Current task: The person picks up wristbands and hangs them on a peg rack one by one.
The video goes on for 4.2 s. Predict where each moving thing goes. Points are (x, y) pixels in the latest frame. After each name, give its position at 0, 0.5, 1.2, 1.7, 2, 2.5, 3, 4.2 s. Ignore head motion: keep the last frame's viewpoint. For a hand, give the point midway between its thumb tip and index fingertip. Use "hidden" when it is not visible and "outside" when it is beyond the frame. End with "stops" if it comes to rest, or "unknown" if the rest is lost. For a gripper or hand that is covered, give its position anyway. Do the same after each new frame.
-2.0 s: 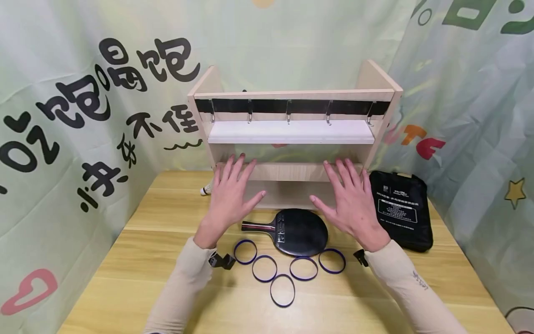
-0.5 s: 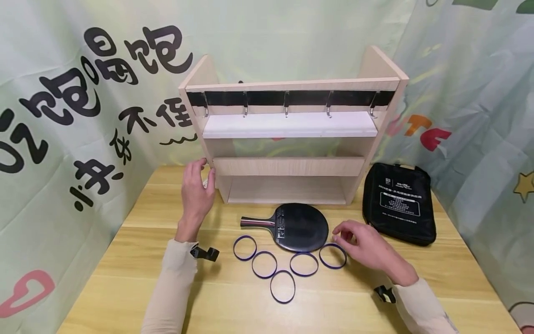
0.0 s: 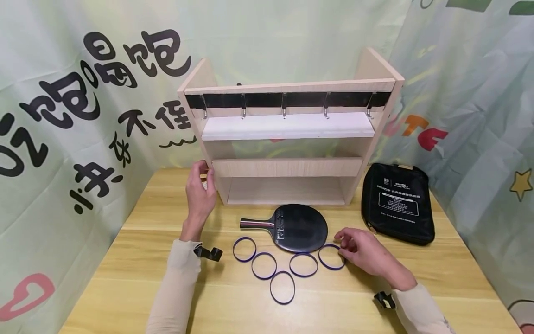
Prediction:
blue wristband: (332, 257) (334, 261) (335, 244) (339, 213) (348, 186) (366, 144) (374, 125) (367, 129)
right hand: (341, 249) (349, 255) (352, 238) (361, 209) (374, 183) (394, 143) (397, 122) (353, 186)

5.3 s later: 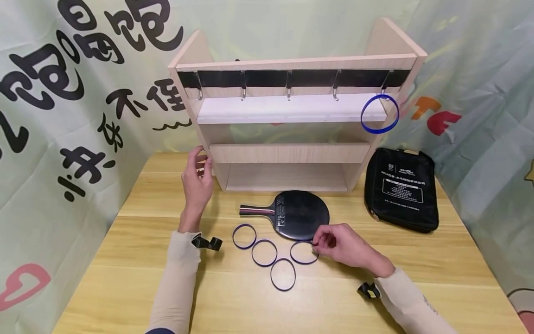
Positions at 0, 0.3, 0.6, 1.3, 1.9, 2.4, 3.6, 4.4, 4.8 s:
blue wristband: (305, 252) (308, 255) (310, 258) (332, 258) (309, 249) (303, 206) (332, 113) stops
right hand: (320, 252) (322, 251) (323, 254) (328, 253) (325, 244) (324, 212) (338, 130) (334, 130) (332, 137)

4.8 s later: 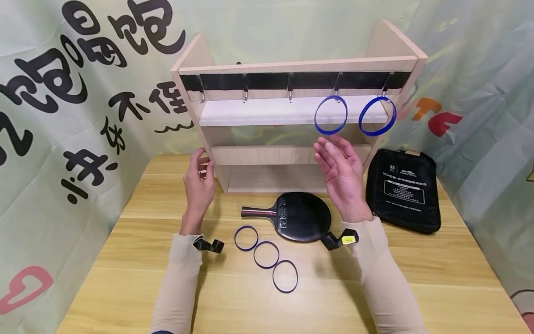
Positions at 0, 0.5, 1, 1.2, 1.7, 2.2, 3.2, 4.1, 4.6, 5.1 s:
blue wristband: (285, 276) (285, 276) (285, 276) (285, 276) (285, 276) (285, 274) (291, 283) (279, 271) (269, 225) (266, 188)
right hand: (333, 138) (324, 166) (299, 212) (294, 225) (289, 257) (290, 266) (294, 270) (293, 262) (286, 223) (286, 191)

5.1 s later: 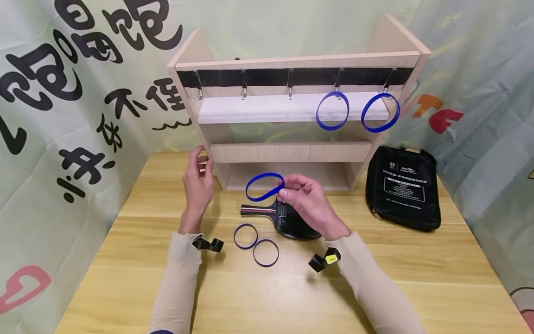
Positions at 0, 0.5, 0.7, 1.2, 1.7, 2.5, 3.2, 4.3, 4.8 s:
blue wristband: (265, 186) (268, 156) (271, 146) (282, 113) (286, 104) (289, 109) stops
right hand: (285, 189) (287, 163) (289, 153) (295, 127) (295, 120) (298, 137) (292, 167) (263, 245) (265, 244)

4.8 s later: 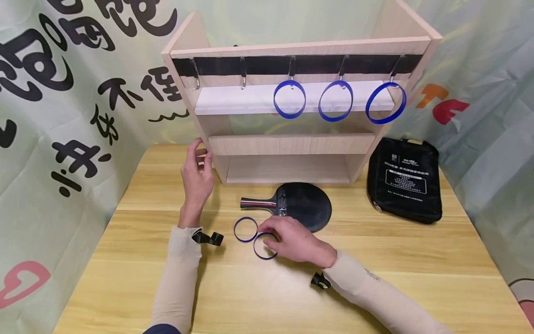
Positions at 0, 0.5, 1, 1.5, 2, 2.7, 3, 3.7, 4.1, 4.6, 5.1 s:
blue wristband: (266, 246) (266, 249) (269, 260) (261, 263) (259, 253) (245, 222) (243, 196) (244, 140) (243, 114) (244, 96) (246, 101)
right hand: (265, 238) (270, 241) (274, 248) (270, 254) (271, 246) (261, 217) (262, 197) (261, 153) (260, 128) (255, 114) (254, 131)

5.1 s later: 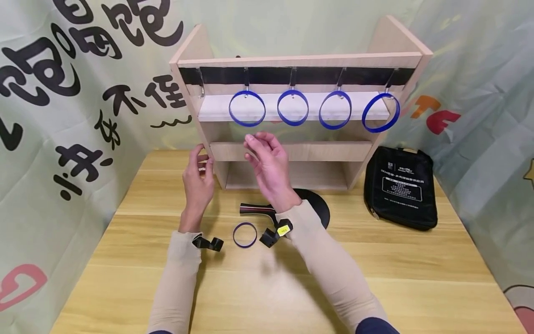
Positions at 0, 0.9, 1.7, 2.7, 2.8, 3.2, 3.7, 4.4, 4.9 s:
blue wristband: (244, 235) (244, 235) (244, 235) (244, 235) (244, 235) (243, 234) (243, 247) (240, 255) (241, 240)
right hand: (256, 137) (254, 196) (244, 229) (245, 230) (245, 230) (245, 229) (247, 237) (247, 247) (252, 238)

